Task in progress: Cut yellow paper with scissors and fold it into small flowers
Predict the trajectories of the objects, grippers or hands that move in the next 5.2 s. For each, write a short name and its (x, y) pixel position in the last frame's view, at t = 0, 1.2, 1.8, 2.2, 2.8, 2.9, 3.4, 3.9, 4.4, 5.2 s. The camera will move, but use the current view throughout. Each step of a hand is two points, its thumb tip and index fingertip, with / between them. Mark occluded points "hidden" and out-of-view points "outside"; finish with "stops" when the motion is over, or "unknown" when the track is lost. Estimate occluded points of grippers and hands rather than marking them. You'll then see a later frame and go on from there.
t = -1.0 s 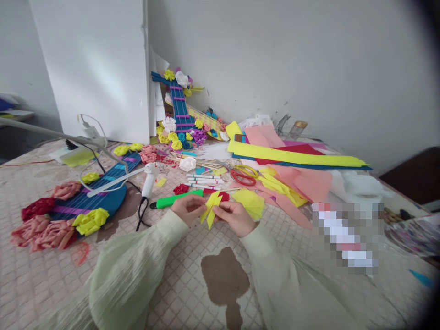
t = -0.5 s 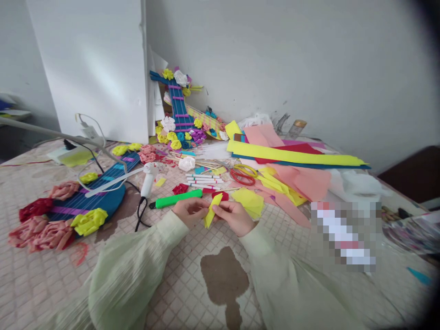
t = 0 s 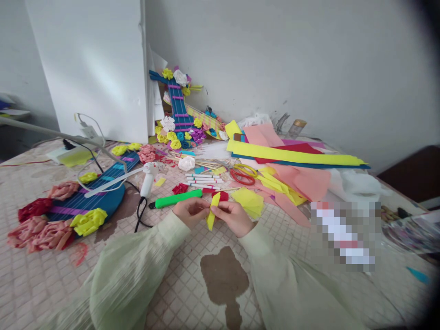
left hand: (210, 211)/(209, 208) (215, 214)/(211, 207) (218, 216)/(212, 209) (216, 213)/(215, 212) (215, 214)/(217, 216) (214, 214)/(217, 216) (214, 214)/(217, 200) (211, 213)/(214, 202) (212, 208)/(212, 206) (213, 214)/(211, 217)
right hand: (211, 209)/(208, 211) (212, 208)/(208, 209) (215, 203)/(211, 203) (217, 203)/(213, 203) (221, 198)/(219, 199) (221, 198)/(218, 199) (219, 200)/(218, 200) (217, 203)/(216, 201) (223, 197)/(222, 197) (225, 195)/(225, 195)

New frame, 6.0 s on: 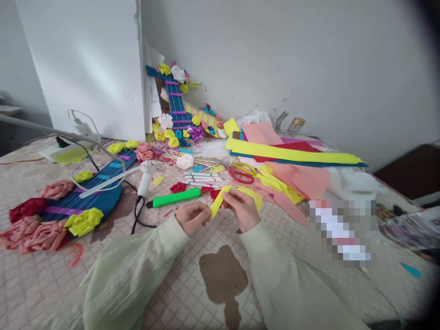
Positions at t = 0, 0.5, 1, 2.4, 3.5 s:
folded yellow paper petal: (217, 202) (217, 202) (218, 203) (214, 208) (208, 211)
left hand: (213, 211)/(210, 218) (214, 214)/(210, 218) (213, 214)/(210, 219) (211, 211)/(216, 197) unknown
right hand: (224, 194)/(224, 194) (224, 194)/(224, 194) (223, 194)/(223, 194) (217, 199)/(216, 199) (210, 206)/(211, 210)

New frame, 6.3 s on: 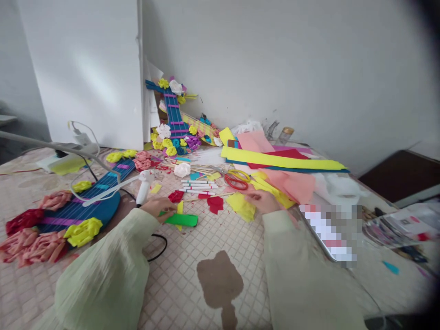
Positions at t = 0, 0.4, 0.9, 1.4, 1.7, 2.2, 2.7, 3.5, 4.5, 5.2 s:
green utility knife: (177, 219) (180, 219) (165, 217) stops
yellow paper rectangle: (241, 205) (238, 201) (224, 189) (220, 200) (218, 206) (216, 208) (224, 218) (226, 215) (215, 226) (216, 229)
left hand: (172, 212)/(177, 211) (184, 204)/(188, 201) (220, 203)/(216, 195) (213, 206)/(213, 212) (209, 203)/(210, 209) (209, 203)/(207, 214) (218, 214)/(214, 222) (215, 211)/(209, 226) (213, 218)/(214, 224) (215, 219)/(216, 226)
right hand: (246, 198)/(246, 195) (242, 198)/(245, 197) (235, 190)/(234, 190) (228, 201)/(229, 201) (226, 206)/(228, 207) (223, 208)/(225, 206) (220, 213)/(221, 214) (225, 207)/(224, 211) (275, 199)/(270, 202) (312, 199)/(312, 193)

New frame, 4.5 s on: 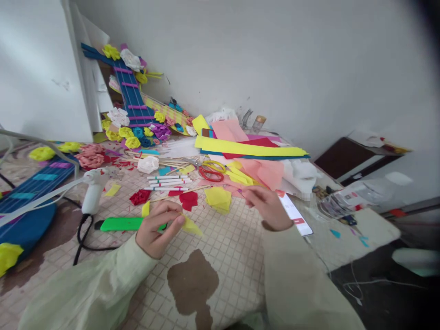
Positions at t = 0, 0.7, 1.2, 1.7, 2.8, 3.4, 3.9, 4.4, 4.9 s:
yellow paper rectangle: (188, 225) (190, 230) (190, 232) (191, 233) (188, 228) (172, 213) (180, 206) (184, 208) (184, 204)
left hand: (181, 220)/(184, 226) (183, 220)/(185, 229) (183, 222)/(185, 230) (184, 222)/(186, 230) (180, 220)/(184, 225) (161, 201)/(164, 205) (160, 205)/(168, 214) (171, 206)/(168, 200) (167, 208)/(167, 203)
right hand: (248, 191)/(243, 193) (280, 185)/(280, 179) (279, 187)/(276, 190) (298, 211)/(297, 209) (279, 203)/(275, 201) (202, 202)/(192, 187) (189, 208)/(189, 211) (193, 207)/(194, 210) (198, 203)/(192, 199)

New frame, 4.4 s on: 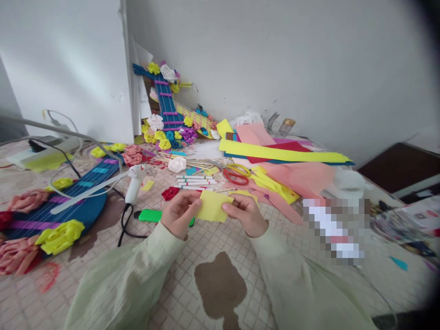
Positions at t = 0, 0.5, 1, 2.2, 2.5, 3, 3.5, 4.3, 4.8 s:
left hand: (203, 203)/(200, 197) (200, 204)/(200, 199) (206, 212)/(204, 206) (212, 212)/(208, 202) (213, 212)/(210, 204) (214, 211)/(211, 206) (212, 210)/(211, 211) stops
right hand: (223, 206)/(223, 209) (228, 202)/(221, 198) (229, 208)/(225, 203) (222, 209)/(225, 188) (222, 206)/(221, 205) (223, 204)/(223, 205) (225, 203)/(224, 204) (217, 212)/(216, 215) (220, 207)/(221, 216)

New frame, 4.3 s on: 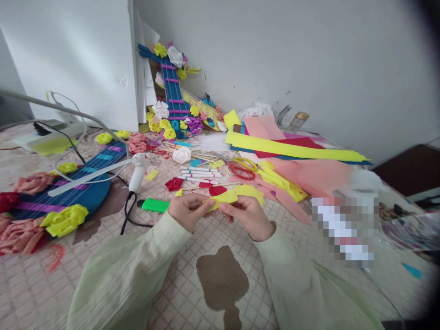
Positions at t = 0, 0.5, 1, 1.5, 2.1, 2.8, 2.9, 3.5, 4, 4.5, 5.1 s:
yellow paper rectangle: (221, 200) (221, 199) (221, 199) (222, 199) (223, 198) (225, 198) (224, 199) (222, 199) (216, 205) stops
left hand: (218, 202)/(215, 204) (217, 202)/(214, 203) (216, 201)/(213, 202) (216, 203)/(213, 203) (214, 203)/(214, 204) (216, 205)/(216, 205) (217, 205)/(216, 205) (220, 205)/(219, 204) (221, 208)/(220, 213) (221, 210)/(219, 213) (224, 210)/(220, 218)
right hand: (222, 206)/(221, 208) (226, 200)/(226, 210) (230, 197)/(227, 208) (221, 208)/(220, 210) (219, 209)/(221, 215) (216, 212)/(218, 220) (215, 214)/(216, 221) (211, 218)/(216, 225) (226, 202)/(224, 208) (227, 201)/(224, 202) (227, 203)/(225, 201)

